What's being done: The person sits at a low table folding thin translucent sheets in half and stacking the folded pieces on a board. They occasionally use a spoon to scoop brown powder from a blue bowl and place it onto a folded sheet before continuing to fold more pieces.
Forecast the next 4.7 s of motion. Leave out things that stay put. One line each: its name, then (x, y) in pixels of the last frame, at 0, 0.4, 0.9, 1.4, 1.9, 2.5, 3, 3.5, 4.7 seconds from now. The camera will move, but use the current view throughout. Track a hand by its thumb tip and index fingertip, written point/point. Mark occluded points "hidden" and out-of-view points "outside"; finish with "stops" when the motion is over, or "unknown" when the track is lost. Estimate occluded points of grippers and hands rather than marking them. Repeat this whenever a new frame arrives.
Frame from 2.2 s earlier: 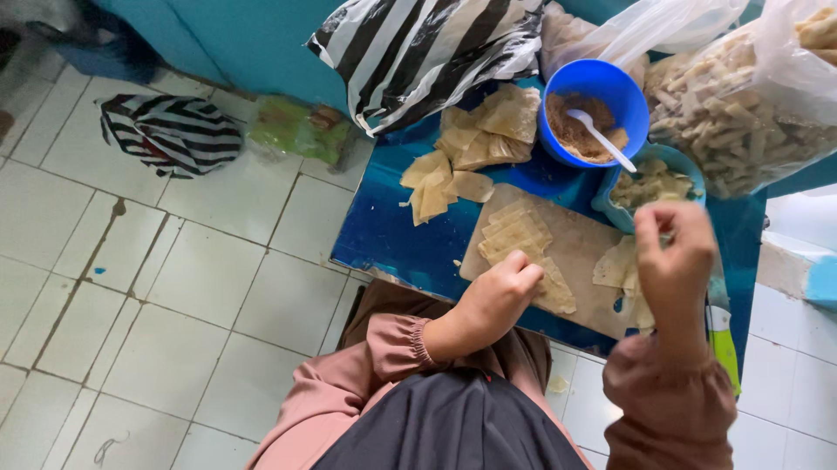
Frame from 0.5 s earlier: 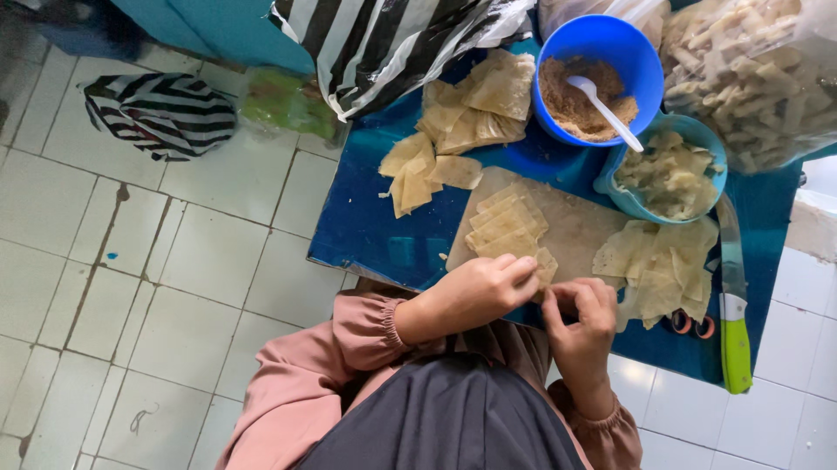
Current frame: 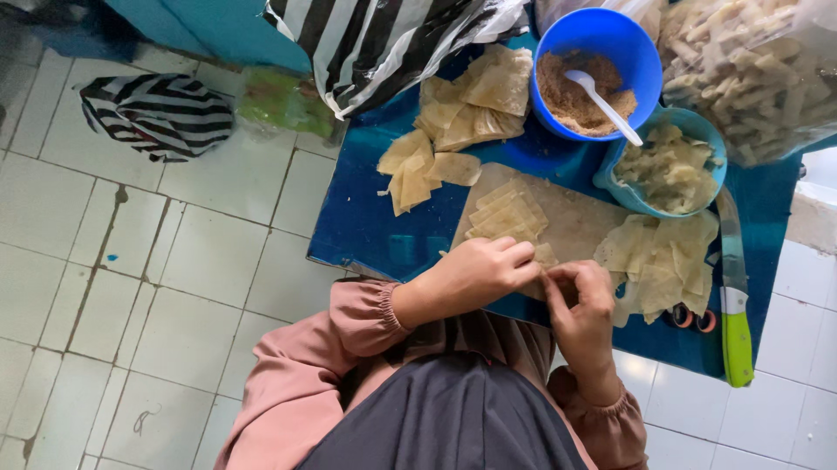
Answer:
thin translucent pastry sheet: (545, 266) (546, 277) (551, 282) (551, 281) (554, 283) (553, 283) (552, 268) (543, 255) hidden
thin translucent pastry sheet: hidden hidden hidden hidden hidden (511, 236) (510, 231) (515, 255) (513, 254)
left hand: (517, 279)/(521, 272) (532, 282)/(528, 275) (532, 284)/(536, 276) (530, 282)/(532, 275) (547, 291)/(554, 275) (532, 292)/(543, 278) (536, 274)/(550, 252) (503, 239)/(517, 209) (483, 256)/(486, 248)
right hand: (546, 280)/(551, 274) (553, 290)/(553, 283) (556, 297)/(560, 285) (558, 295)/(561, 282) (552, 290)/(556, 280) (557, 292)/(562, 279) (553, 280)/(557, 269) (546, 266)/(550, 253) (621, 151)/(619, 105)

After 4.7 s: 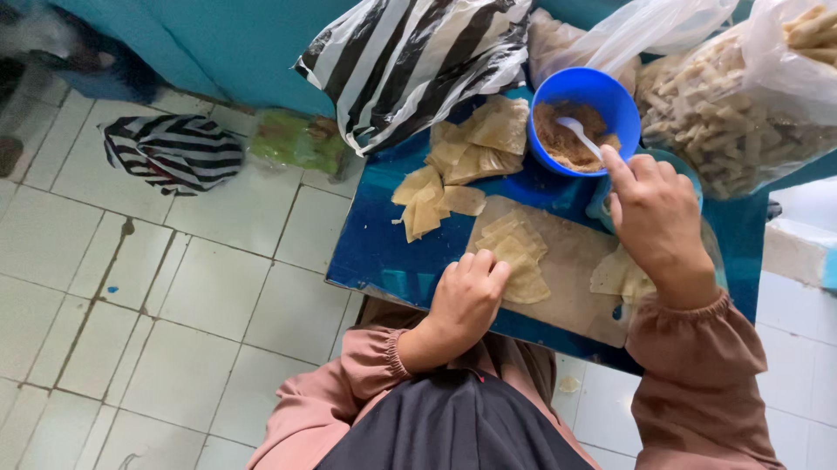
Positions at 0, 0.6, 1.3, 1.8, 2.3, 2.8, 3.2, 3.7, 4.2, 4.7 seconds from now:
white plastic spoon: (588, 142) (598, 129) (604, 132) (584, 270) (552, 311) (601, 191) (580, 148) stops
thin translucent pastry sheet: (523, 279) (526, 285) (526, 285) (524, 292) (525, 297) (530, 297) (527, 290) (529, 283) stops
left hand: (497, 281)/(500, 274) (503, 263)/(496, 259) (503, 281)/(509, 271) (501, 287)/(495, 281) (503, 306)/(496, 301) (512, 304)/(512, 297) (514, 293)/(516, 283) stops
right hand: (616, 189)/(612, 151) (625, 124)/(610, 124) (676, 136)/(656, 132) (656, 289)/(630, 273) (590, 364)/(583, 350) (601, 259)/(598, 245) (571, 250)/(581, 244) (552, 284)/(552, 274) (535, 292)/(534, 281) (535, 286)/(540, 282)

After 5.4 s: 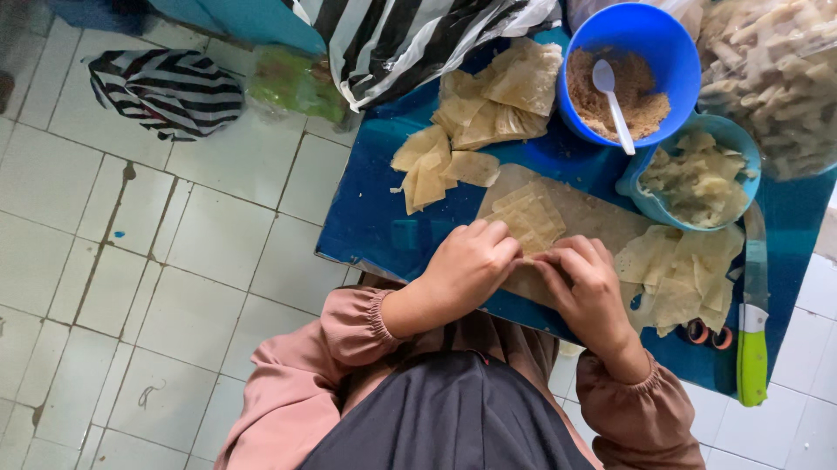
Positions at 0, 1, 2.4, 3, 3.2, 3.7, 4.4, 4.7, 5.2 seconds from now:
white plastic spoon: (615, 106) (615, 106) (615, 106) (615, 106) (615, 106) (615, 106) (636, 85) (630, 70) (664, 85)
thin translucent pastry sheet: (527, 255) (540, 243) outside hidden hidden hidden hidden hidden hidden
thin translucent pastry sheet: hidden hidden (523, 240) (523, 246) (523, 251) (582, 294) (576, 287) (565, 280) (560, 279)
left hand: (516, 264)/(510, 257) (519, 253)/(530, 240) (500, 249)/(506, 237) (501, 221)/(497, 214) (510, 224)/(501, 220) (511, 252)/(514, 242) (546, 281)/(547, 271) (537, 282)/(531, 281) (533, 280)/(530, 278)
right hand: (540, 266)/(542, 258) (538, 255)/(540, 243) outside (574, 280)/(558, 255) (561, 287)/(551, 266) (626, 326)/(622, 299) (654, 96)/(662, 83) (654, 57)/(641, 62) (732, 82)/(699, 86)

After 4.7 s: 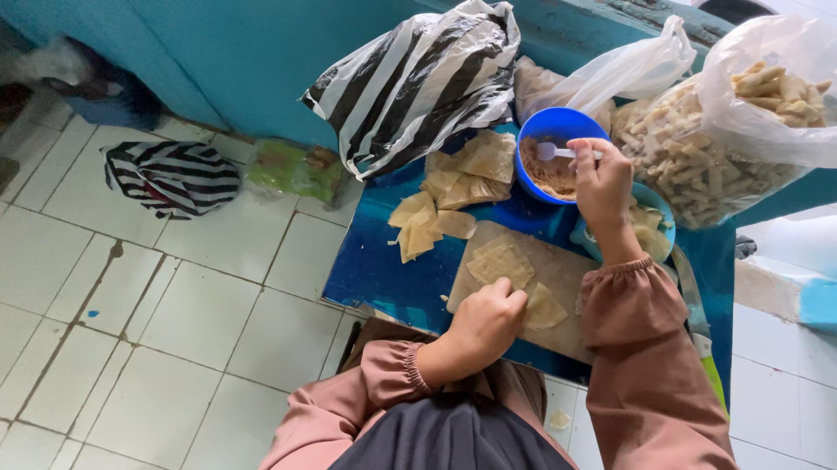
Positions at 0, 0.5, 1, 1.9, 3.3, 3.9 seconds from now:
white plastic spoon: (569, 153) (594, 162) (597, 294) (575, 308) (569, 208) (569, 208)
thin translucent pastry sheet: (541, 308) (537, 307) (538, 318) (534, 321) stops
left hand: (519, 312)/(513, 311) (515, 310)/(512, 308) (515, 317)/(519, 297) (520, 323)/(525, 292) (526, 335)/(527, 321) (515, 348)/(521, 339)
right hand: (581, 141)/(573, 145) (635, 156)/(615, 160) (647, 302)/(622, 294) (572, 351)/(574, 341) (541, 327)/(549, 314) (537, 339)/(540, 334)

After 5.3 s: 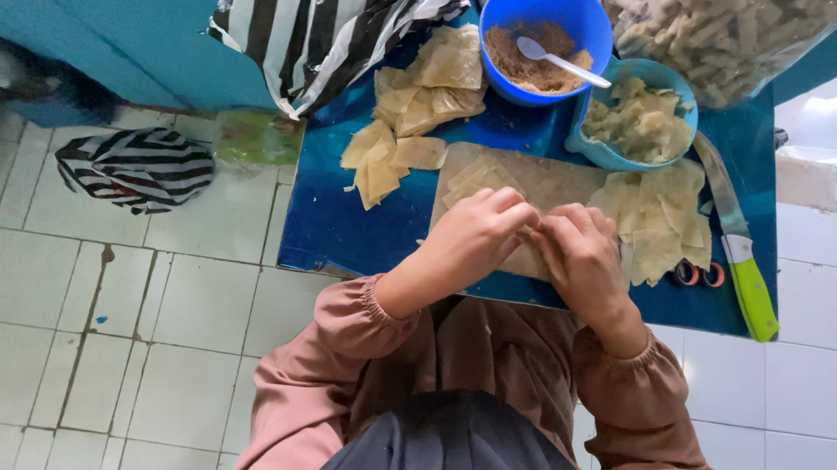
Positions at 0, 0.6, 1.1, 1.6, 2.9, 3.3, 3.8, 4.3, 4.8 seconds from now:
thin translucent pastry sheet: (530, 230) (530, 233) (527, 233) (532, 234) (522, 227) (518, 222) (526, 196) hidden hidden
left hand: (522, 240)/(531, 223) (518, 246)/(513, 240) (520, 237)/(511, 233) (522, 244)/(531, 224) (492, 238)/(507, 198) (417, 214)/(407, 175) (425, 201)/(406, 158) (426, 191)/(413, 185) (434, 165)/(429, 159)
right hand: (536, 237)/(538, 226) (540, 248)/(540, 241) (531, 255)/(535, 238) (529, 248)/(528, 234) (529, 240)/(526, 225) (522, 234)/(525, 223) (530, 201)/(533, 195) outside (592, 149)/(587, 139)

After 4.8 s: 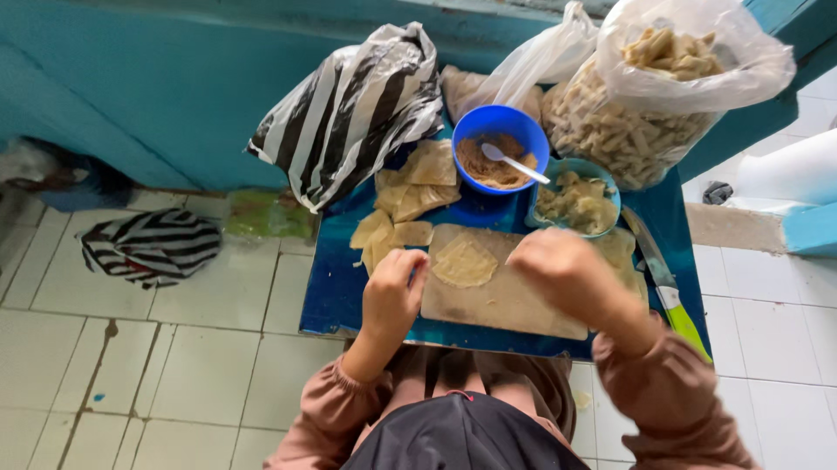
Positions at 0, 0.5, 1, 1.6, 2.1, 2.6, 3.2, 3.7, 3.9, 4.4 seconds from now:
white plastic spoon: (514, 163) (514, 163) (514, 163) (512, 151) (510, 147) (556, 257) (528, 314) (513, 161) (496, 177) (496, 177)
thin translucent pastry sheet: (464, 264) (468, 268) (509, 292) (514, 286) (506, 285) (507, 290) stops
left hand: (428, 266)/(424, 262) (452, 250)/(441, 250) (480, 284)/(470, 278) (493, 290)/(490, 280) (484, 288)/(484, 275) (482, 298)/(482, 276) (492, 302)/(491, 275) (499, 298)/(498, 277) (495, 299)/(492, 290) (498, 296)/(493, 291)
right hand: (532, 256)/(527, 250) (502, 297)/(493, 289) (550, 307)/(541, 293) (520, 154)/(524, 146) (534, 136)/(520, 136) (608, 260)/(583, 253) (556, 355)/(547, 340) (515, 198)/(513, 179) (495, 199)/(501, 167) (523, 291)/(529, 292)

